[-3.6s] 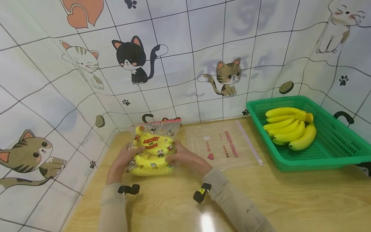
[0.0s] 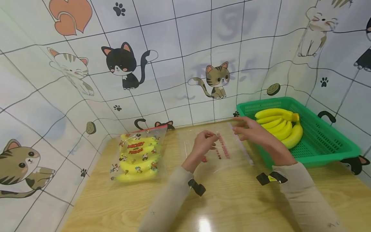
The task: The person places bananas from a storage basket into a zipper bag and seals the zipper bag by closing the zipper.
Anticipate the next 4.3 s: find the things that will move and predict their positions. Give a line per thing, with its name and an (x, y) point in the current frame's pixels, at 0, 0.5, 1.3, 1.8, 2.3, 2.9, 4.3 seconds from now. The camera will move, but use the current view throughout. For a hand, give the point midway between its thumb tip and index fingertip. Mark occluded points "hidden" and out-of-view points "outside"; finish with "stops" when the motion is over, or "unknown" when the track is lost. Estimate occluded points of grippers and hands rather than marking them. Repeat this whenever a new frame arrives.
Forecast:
clear zipper bag with pink zip: (215, 151) (215, 151) (208, 149) (202, 151) (202, 154) (201, 157) (203, 160)
left hand: (220, 136) (241, 141) (235, 145) (227, 147) (221, 149) (213, 150) (189, 150)
right hand: (236, 123) (246, 121) (244, 123) (238, 125) (222, 136) (218, 143) (228, 152)

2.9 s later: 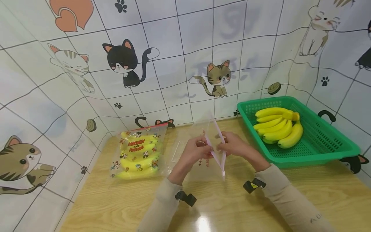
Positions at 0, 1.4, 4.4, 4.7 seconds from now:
clear zipper bag with pink zip: (203, 155) (205, 158) (193, 159) (194, 160)
left hand: (213, 148) (190, 148) (192, 129) (192, 130)
right hand: (219, 142) (229, 150) unknown

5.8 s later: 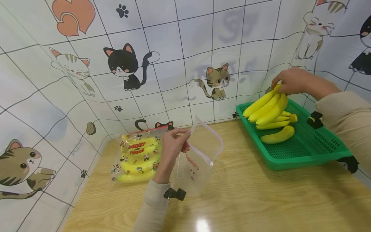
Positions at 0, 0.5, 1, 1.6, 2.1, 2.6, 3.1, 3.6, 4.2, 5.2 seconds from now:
bunch of three yellow bananas: (267, 107) (240, 109) (217, 116) (206, 125) (207, 128) (208, 134) (206, 138) (200, 144) (198, 148) (195, 154)
right hand: (277, 91) (251, 89) (229, 96) (221, 110) (220, 115) (221, 119) (218, 121) (210, 124) (206, 128) (201, 134)

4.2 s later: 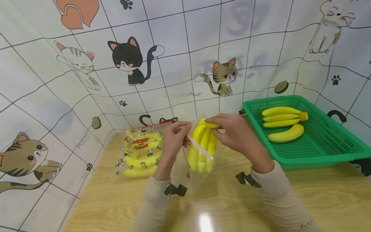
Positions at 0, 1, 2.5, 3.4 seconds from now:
bunch of three yellow bananas: (202, 146) (199, 151) (190, 160) (190, 161)
right hand: (211, 126) (206, 131) (198, 141) (199, 141)

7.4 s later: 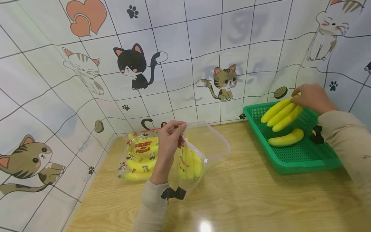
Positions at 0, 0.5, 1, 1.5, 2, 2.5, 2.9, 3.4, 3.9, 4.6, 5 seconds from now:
bunch of three yellow bananas: (191, 162) (191, 163) (190, 162) (190, 163) (189, 163) (190, 163) (189, 165) (188, 165) (186, 165) (184, 164) (183, 165)
bunch of three yellow bananas: (282, 114) (264, 106) (241, 103) (221, 108) (212, 116) (211, 121) (206, 128) (205, 132) (200, 138) (201, 148) (199, 151)
right hand: (297, 97) (276, 87) (254, 80) (240, 83) (232, 100) (233, 111) (224, 120) (222, 121) (215, 125) (212, 128) (208, 132)

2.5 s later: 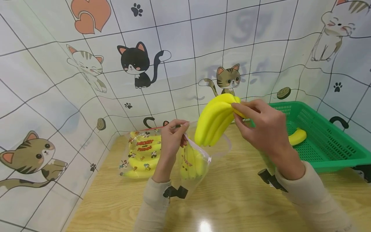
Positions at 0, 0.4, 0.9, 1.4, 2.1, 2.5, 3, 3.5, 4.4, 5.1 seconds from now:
bunch of three yellow bananas: (192, 162) (191, 164) (190, 164) (189, 165) (186, 164) stops
bunch of three yellow bananas: (214, 120) (209, 127) (208, 131) (203, 137) (203, 147) (202, 150) (199, 154) stops
right hand: (237, 110) (228, 120) (225, 121) (218, 124) (215, 128) (211, 131) (207, 135) (207, 138) (210, 134) (210, 135)

